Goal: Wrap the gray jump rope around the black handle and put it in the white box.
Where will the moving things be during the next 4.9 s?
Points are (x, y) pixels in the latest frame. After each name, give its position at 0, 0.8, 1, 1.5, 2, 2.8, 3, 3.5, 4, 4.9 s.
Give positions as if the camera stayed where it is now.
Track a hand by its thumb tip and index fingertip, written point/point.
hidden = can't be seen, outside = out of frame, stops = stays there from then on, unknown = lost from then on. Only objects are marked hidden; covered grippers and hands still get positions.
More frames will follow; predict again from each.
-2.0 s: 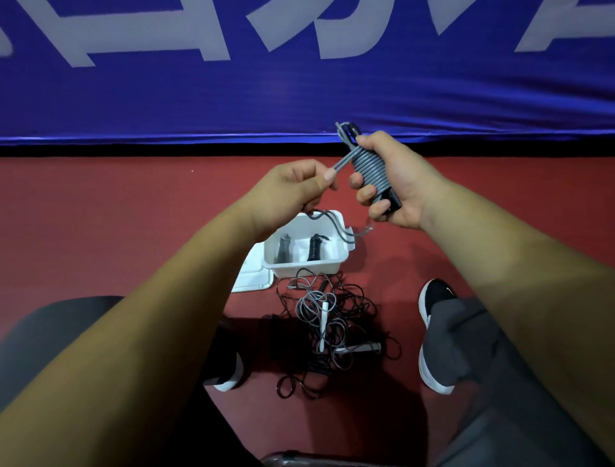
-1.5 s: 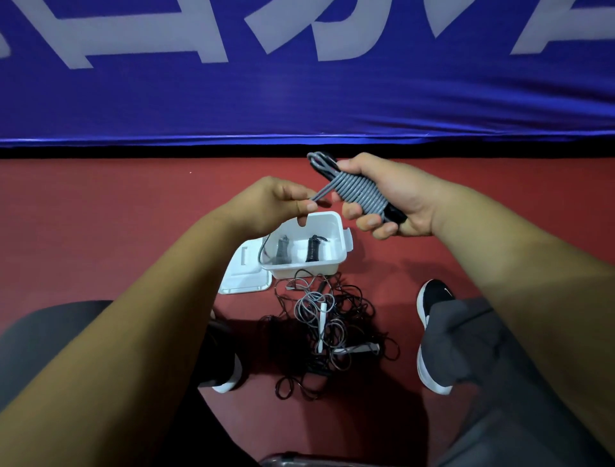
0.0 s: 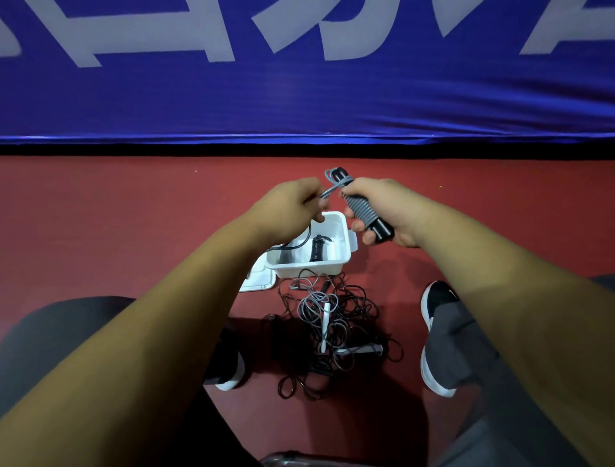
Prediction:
gray jump rope with black handles: (361, 208) (361, 209) (357, 217) (360, 272) (361, 234) (363, 199) (368, 197) (357, 215) (355, 248) (357, 212)
left hand: (323, 200)/(320, 207) (318, 202)/(314, 215) (317, 206)/(310, 219) (315, 237)/(326, 236) (317, 213)/(313, 222) (323, 159)/(328, 187) (323, 196)/(320, 208) (316, 210)/(309, 219) (317, 202)/(328, 202) (318, 206)/(302, 195)
right hand: (342, 190)/(342, 201) (334, 173)/(334, 211) (327, 185)/(332, 223) (322, 265)/(330, 287) (334, 216)/(340, 226) (349, 158)/(338, 191) (350, 159)/(344, 195) (327, 187)/(333, 227) (317, 228)/(318, 253) (333, 171)/(328, 197)

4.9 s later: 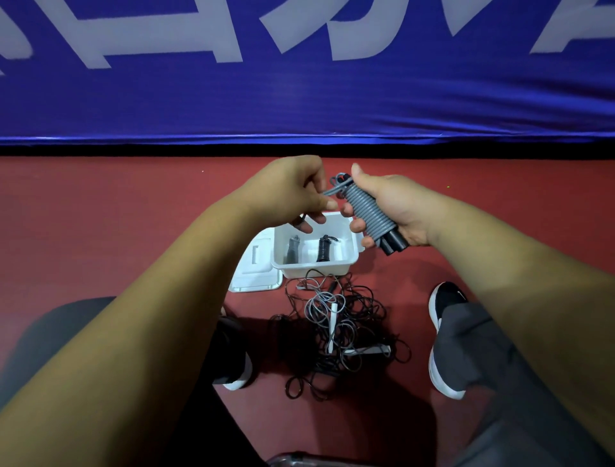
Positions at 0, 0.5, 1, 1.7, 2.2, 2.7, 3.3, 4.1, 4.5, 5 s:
gray jump rope with black handles: (369, 212) (367, 209) (362, 206) (358, 198) (357, 205) (365, 212) (365, 214) (360, 212) (364, 218) (361, 189)
left hand: (330, 206)/(314, 195) (331, 183)/(324, 189) (322, 189)/(323, 199) (313, 196)/(328, 193) (320, 196)/(335, 185) (320, 195)/(340, 185) (327, 193)/(336, 182) (331, 179)/(339, 179) (338, 182)/(343, 183) (315, 162)/(322, 166)
right hand: (344, 171)/(340, 197) (345, 166)/(342, 190) (336, 189)/(345, 200) (338, 194)/(349, 196) (344, 181)/(348, 188) (349, 177)/(345, 191) (347, 177)/(345, 189) (350, 171)/(352, 183) (347, 178)/(348, 193) (340, 186)/(358, 198)

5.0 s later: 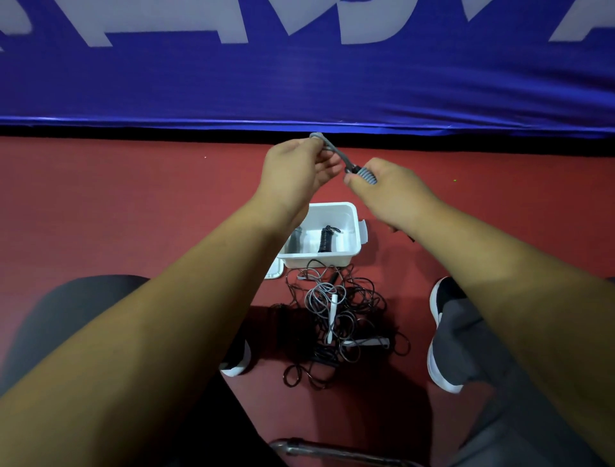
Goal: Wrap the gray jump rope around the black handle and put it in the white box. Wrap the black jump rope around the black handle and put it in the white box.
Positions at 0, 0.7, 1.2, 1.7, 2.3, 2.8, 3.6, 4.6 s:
gray jump rope with black handles: (367, 178) (362, 218) (332, 213) (313, 228) (312, 241) stops
black jump rope with black handles: hidden hidden hidden hidden hidden (347, 291) (333, 239) (350, 210)
left hand: (320, 148)/(328, 152) (326, 181)/(322, 186) (312, 212)/(315, 210) (304, 240)/(306, 234) (290, 242)/(299, 236) (310, 279)/(319, 277) (332, 212)/(338, 207) (338, 207)/(377, 191)
right hand: (346, 174)/(364, 187) (346, 217)/(361, 205) (317, 207)/(330, 201) (312, 222)/(314, 223) (330, 229)/(324, 236) (347, 265)/(343, 275) (336, 252)/(338, 218) (382, 124)/(368, 140)

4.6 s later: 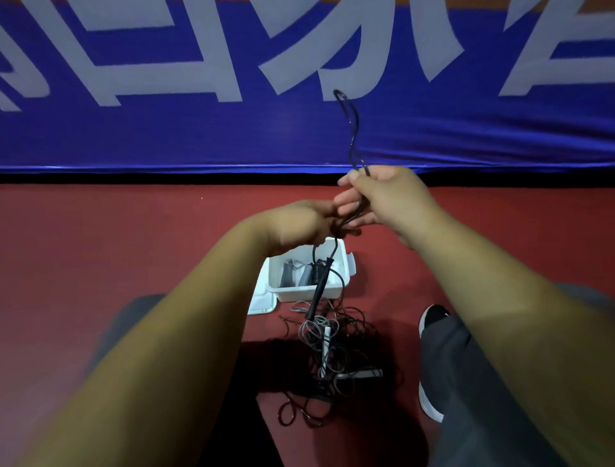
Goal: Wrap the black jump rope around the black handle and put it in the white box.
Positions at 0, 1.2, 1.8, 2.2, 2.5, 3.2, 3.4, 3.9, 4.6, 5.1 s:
black jump rope with black handles: (332, 246) (320, 242) (376, 223) (361, 242) (359, 234) (400, 193) (401, 205) (366, 234) (400, 194) (400, 215)
left hand: (321, 243)/(354, 228) (333, 198)/(336, 202) (325, 202)/(325, 239) (310, 156)/(336, 170) (282, 154)/(295, 167) (335, 279)/(348, 285) (338, 256)/(347, 263) (316, 166)/(328, 166) (325, 254)/(343, 263) (334, 205)/(345, 214)
right hand: (353, 174)/(343, 187) (322, 239)/(326, 249) (372, 228)/(367, 225) (350, 255)/(346, 249) (338, 227)/(340, 236) (398, 157)/(394, 163) (398, 179)/(387, 183) (349, 236)/(336, 232) (392, 165)/(386, 165) (388, 203)/(378, 202)

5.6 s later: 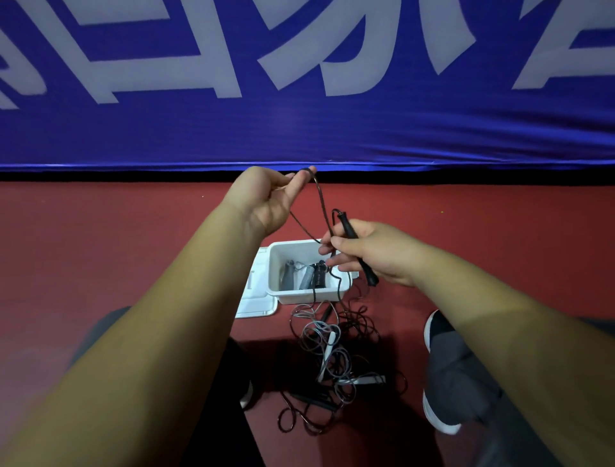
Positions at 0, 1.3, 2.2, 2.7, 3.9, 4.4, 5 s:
black jump rope with black handles: (353, 246) (378, 240) (395, 214) (419, 219) (343, 263) (366, 252) (347, 251)
left hand: (291, 186)/(301, 180) (329, 175)/(338, 187) (344, 199)/(352, 253) (313, 195)/(303, 224) (255, 193)/(258, 179) (311, 228)/(324, 217) (316, 228)/(317, 225)
right hand: (333, 241)/(324, 242) (371, 243)/(345, 234) (385, 188)/(380, 187) (421, 197)/(416, 198) (326, 243)/(314, 244) (332, 229)/(334, 244) (320, 260)/(333, 251)

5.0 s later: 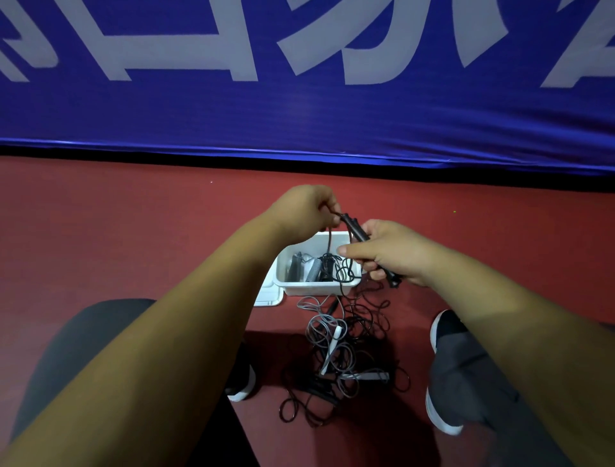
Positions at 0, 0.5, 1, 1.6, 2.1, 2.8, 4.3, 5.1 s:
black jump rope with black handles: (365, 246) (363, 242) (366, 218) (372, 208) (363, 211) (372, 192) (366, 199) (366, 258)
left hand: (334, 220)/(335, 217) (345, 226)/(348, 223) (335, 192)/(329, 203) (347, 185)/(359, 187) (355, 189)/(356, 187) (345, 212)/(354, 214) (323, 203)/(333, 203) (357, 235)/(360, 232)
right hand: (337, 253)/(350, 245) (357, 255)/(361, 249) (356, 218)/(371, 233) (352, 216)/(359, 231) (327, 229)/(340, 216) (352, 199)/(356, 208) (356, 210)/(346, 222) (378, 289)/(378, 286)

